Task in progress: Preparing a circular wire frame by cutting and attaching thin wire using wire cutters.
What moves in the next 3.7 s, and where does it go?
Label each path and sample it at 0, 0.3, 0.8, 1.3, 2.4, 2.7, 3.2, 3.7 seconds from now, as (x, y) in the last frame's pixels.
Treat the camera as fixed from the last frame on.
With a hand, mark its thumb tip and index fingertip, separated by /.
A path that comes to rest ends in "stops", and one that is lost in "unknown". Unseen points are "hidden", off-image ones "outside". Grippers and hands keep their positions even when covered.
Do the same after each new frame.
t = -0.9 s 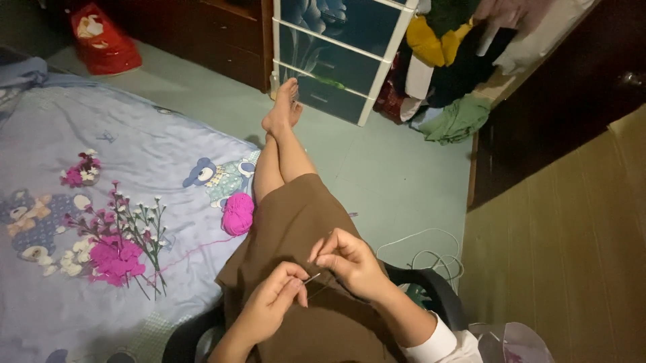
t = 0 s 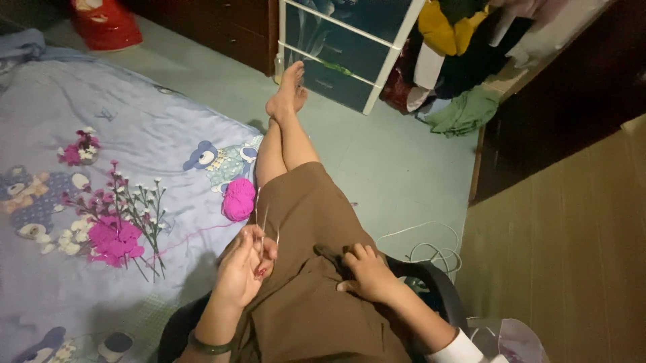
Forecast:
thin metal wire: (264, 228) (273, 226) (273, 234) (293, 245) (311, 246) (289, 234) (301, 241) (296, 236)
black wire cutters: (332, 258) (338, 259) (363, 216) (328, 229) (353, 220) (362, 231) (338, 233) (335, 239)
left hand: (245, 231)/(262, 238) (269, 238)/(269, 239) (272, 229)/(271, 234) (294, 249)/(288, 248) (299, 246)/(301, 254) (283, 238)/(286, 242) (295, 252)/(293, 251) (291, 246)/(290, 255)
right hand: (338, 288)/(347, 263) (349, 274)/(357, 274) (371, 227)/(371, 232) (314, 242)/(298, 224) (337, 235)/(321, 215) (342, 244)/(336, 225) (324, 246)/(310, 222) (324, 250)/(313, 232)

